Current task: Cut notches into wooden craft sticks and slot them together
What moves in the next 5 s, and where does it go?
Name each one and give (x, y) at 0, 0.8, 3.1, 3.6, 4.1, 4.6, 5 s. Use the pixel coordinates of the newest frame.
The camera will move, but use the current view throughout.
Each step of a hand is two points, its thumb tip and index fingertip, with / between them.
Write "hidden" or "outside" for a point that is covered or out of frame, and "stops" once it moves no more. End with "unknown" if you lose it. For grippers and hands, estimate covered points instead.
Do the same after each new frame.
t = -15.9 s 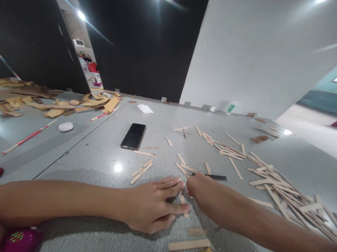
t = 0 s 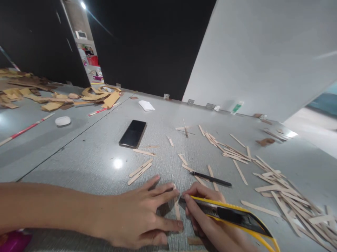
yellow utility knife: (229, 216) (225, 213) (225, 212) (226, 211) (222, 207) (217, 192) (221, 211)
left hand: (167, 243)/(186, 230) (167, 233)/(184, 229) (159, 231)/(178, 227) (159, 231)/(178, 227) (159, 227)/(177, 228) stops
right hand: (183, 195)/(185, 207) (182, 191)/(186, 208) (186, 197)/(182, 195) (188, 198)/(182, 196) (184, 200)/(185, 210) (183, 185)/(182, 196) (187, 199)/(183, 199)

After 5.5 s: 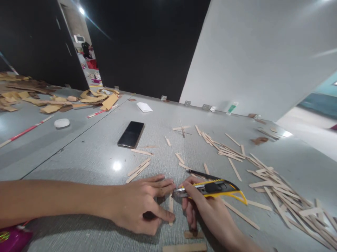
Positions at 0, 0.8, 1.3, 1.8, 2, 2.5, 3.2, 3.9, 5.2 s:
yellow utility knife: (212, 189) (215, 196) (212, 191) (217, 201) (219, 209) (218, 222) (200, 206) (213, 189) (213, 189)
short wooden craft stick: (171, 206) (171, 206) (171, 207) (172, 207) (172, 207) (172, 206) (172, 206) (174, 197) (174, 199)
left hand: (156, 223)/(175, 222) (154, 223)/(175, 222) (155, 227)/(176, 222) (156, 226)/(177, 222) (157, 226)/(177, 221) (157, 228)/(176, 223) (155, 227)/(176, 222) (160, 218)/(181, 209) (161, 221)/(183, 213)
right hand: (181, 179)/(183, 198) (183, 181)/(183, 196) (179, 180)/(182, 199) (195, 210)/(177, 193) (198, 197)/(174, 192) (184, 203)/(189, 208) (189, 207)/(186, 214) (181, 194)/(170, 181) (180, 196)/(169, 173)

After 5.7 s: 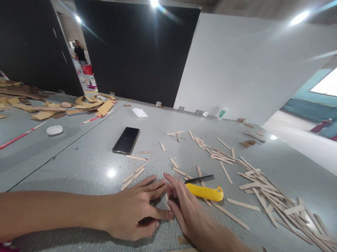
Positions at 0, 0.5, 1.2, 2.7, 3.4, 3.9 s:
short wooden craft stick: (168, 204) (169, 205) (169, 205) (169, 205) (169, 205) (167, 218)
left hand: (156, 227)/(177, 219) (156, 226)/(176, 219) (157, 227)/(177, 218) (154, 226)/(176, 219) (155, 228)/(175, 219) (158, 215)/(174, 209)
right hand: (174, 202)/(164, 179) (179, 199)/(167, 178) (178, 200)/(169, 176) (174, 196)/(165, 191) (178, 194)/(171, 197) (176, 194)/(168, 196)

